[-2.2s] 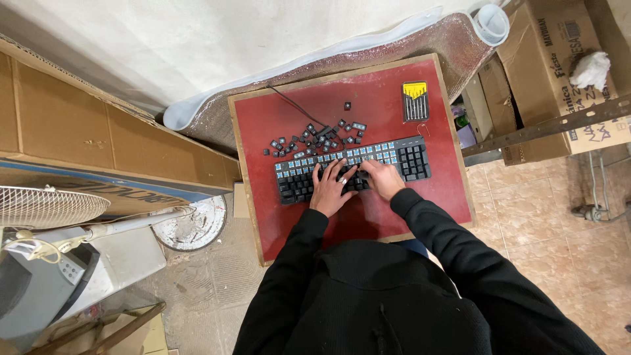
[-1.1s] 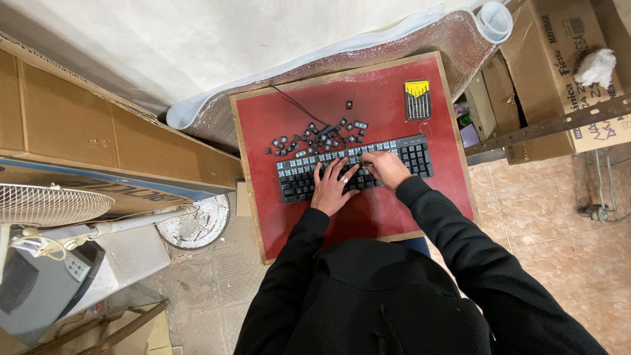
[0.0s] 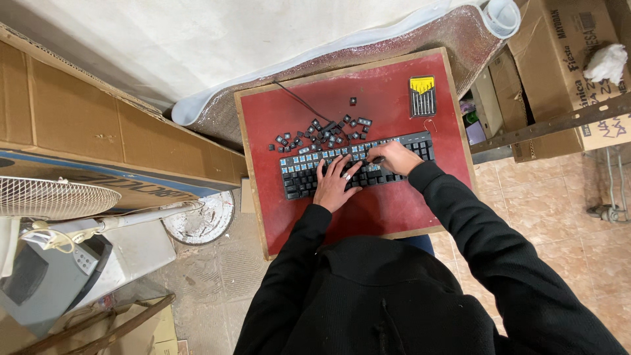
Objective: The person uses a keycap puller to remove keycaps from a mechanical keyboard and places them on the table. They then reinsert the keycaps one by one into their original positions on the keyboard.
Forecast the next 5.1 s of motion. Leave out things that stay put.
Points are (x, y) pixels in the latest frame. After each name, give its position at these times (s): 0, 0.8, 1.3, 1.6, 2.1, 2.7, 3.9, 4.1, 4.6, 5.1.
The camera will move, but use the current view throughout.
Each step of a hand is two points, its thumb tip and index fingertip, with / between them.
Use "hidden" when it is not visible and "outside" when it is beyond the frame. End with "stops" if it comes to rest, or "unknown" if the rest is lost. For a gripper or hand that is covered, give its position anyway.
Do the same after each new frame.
black-handled wire keycap puller: (377, 160) (369, 158) (389, 147) (398, 145) (390, 158) (396, 158) (378, 162) (373, 164) (370, 167) (378, 162)
right hand: (379, 159)/(369, 159) (371, 155)/(369, 157) (377, 159)/(374, 150) (379, 154)/(380, 150) (374, 159)/(376, 159) (375, 157)/(379, 163) (368, 160)/(373, 162) (368, 161)/(371, 164) (370, 168)/(368, 164) (370, 159)/(372, 161)

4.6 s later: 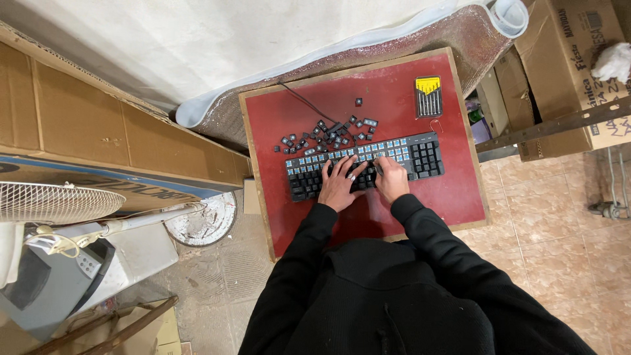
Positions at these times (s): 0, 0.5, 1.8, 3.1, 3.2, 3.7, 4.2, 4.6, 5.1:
black-handled wire keycap puller: (378, 167) (386, 161) (380, 143) (388, 163) (384, 168) (375, 164) (381, 157) (381, 151) (378, 158)
left hand: (365, 190)/(367, 162) (367, 191)/(368, 161) (357, 160)/(358, 155) (327, 150)/(327, 136) (338, 162)/(340, 149) (357, 186)/(350, 160) stops
right hand: (378, 168)/(376, 163) (378, 158)/(380, 160) (357, 152)/(357, 153) (374, 166)/(371, 162) (374, 169)/(370, 165) (370, 166)/(368, 163) (370, 162)/(369, 158) (376, 158)/(382, 162) (372, 164)/(370, 159)

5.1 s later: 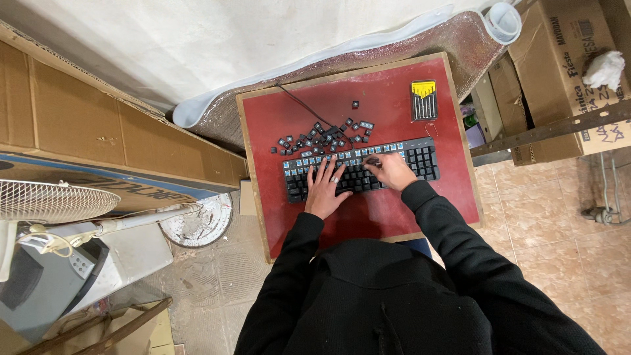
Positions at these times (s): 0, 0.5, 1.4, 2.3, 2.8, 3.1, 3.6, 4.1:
black-handled wire keycap puller: (372, 162) (375, 168) (373, 163) (381, 146) (370, 151) (369, 149) (373, 148) (360, 153)
black keycap: hidden hidden hidden (348, 156) (339, 159) (337, 164) (339, 167) (348, 161)
left hand: (351, 191)/(345, 164) (352, 191)/(345, 163) (351, 191)/(344, 165) (346, 160)/(343, 147) (343, 161)/(341, 152) (345, 166)/(341, 159) (347, 170)/(345, 168) (350, 168)/(346, 154)
right hand: (366, 168)/(364, 163) (366, 171)/(365, 169) (368, 165)/(365, 164) (354, 152)/(358, 149) (355, 153)/(349, 149) (355, 152)/(350, 152) (359, 151)/(352, 158) (350, 163)/(353, 160)

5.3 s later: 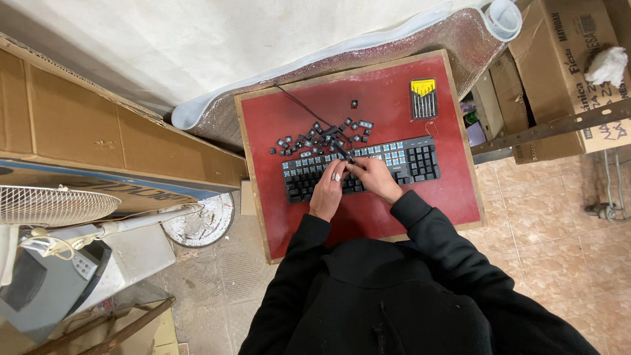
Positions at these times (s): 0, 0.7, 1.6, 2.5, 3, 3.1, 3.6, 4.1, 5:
black-handled wire keycap puller: (344, 155) (348, 163) (349, 141) (371, 158) (367, 161) (367, 162) (356, 167) (356, 167) (403, 138)
left hand: (343, 172)/(345, 161) (342, 174)/(340, 161) (338, 167)/(335, 157) (356, 164)/(357, 156) (365, 168)/(364, 167) (358, 166)/(357, 164) (336, 175)/(341, 172) (336, 175)/(341, 173) (363, 173)/(362, 170)
right hand: (348, 166)/(348, 165) (345, 166)/(344, 163) (348, 152)/(350, 147) (369, 169)/(369, 159) (369, 170)/(370, 161) (370, 170)/(370, 161) (369, 171)/(365, 164) (369, 171)/(367, 165) (393, 144)/(389, 151)

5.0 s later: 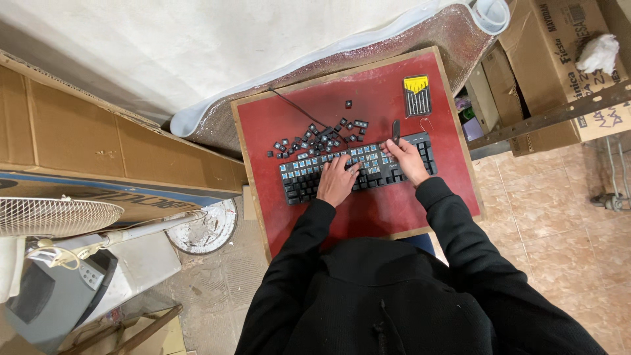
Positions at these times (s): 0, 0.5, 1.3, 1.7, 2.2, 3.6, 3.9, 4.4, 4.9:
black-handled wire keycap puller: (395, 134) (401, 139) (370, 163) (367, 165) (356, 166) (372, 139) (364, 150) (364, 148) (364, 164)
black keycap: hidden hidden hidden hidden hidden (344, 159) (339, 159) (333, 166) (310, 145)
left hand: (357, 171)/(357, 168) (363, 164)/(355, 166) (339, 180)/(336, 168) (339, 181)/(337, 168) (343, 190)/(338, 165) (350, 162)/(346, 152) (339, 163)/(338, 154) (338, 165)/(336, 166) (311, 146)/(308, 140)
right hand: (386, 140)/(383, 148) (389, 152)/(395, 154) (362, 167)/(358, 161) (360, 169)/(356, 164) (350, 169)/(350, 162) (354, 143)/(356, 147) (344, 156)/(345, 153) (347, 154)/(345, 154) (353, 168)/(351, 165)

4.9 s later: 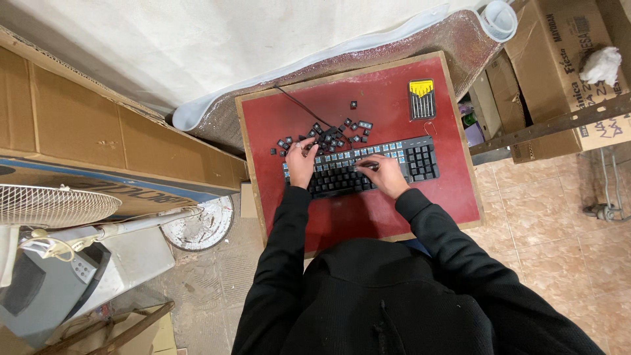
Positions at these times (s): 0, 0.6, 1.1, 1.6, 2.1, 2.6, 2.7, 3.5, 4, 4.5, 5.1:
black-handled wire keycap puller: (368, 165) (348, 165) (362, 151) (379, 141) (380, 141) (351, 143) (348, 144) (349, 148) (342, 147) (340, 145) (353, 146)
left hand: (314, 145)/(312, 138) (346, 188)/(338, 164) (349, 191)/(339, 162) (343, 163)/(342, 149) (340, 163)/(340, 153) (339, 163)/(337, 153) (337, 160)/(338, 148) (341, 166)/(341, 158) (338, 168)/(338, 164) (329, 167)/(328, 162) (340, 167)/(337, 164)
right hand: (357, 168)/(355, 164) (346, 169)/(349, 166) (348, 154)/(347, 152) (364, 142)/(363, 146) (365, 139)/(361, 145) (336, 157)/(343, 153) (336, 155)/(341, 156) (343, 160)/(344, 167) (342, 163)/(345, 170) (334, 159)/(334, 170) (337, 160)/(338, 164)

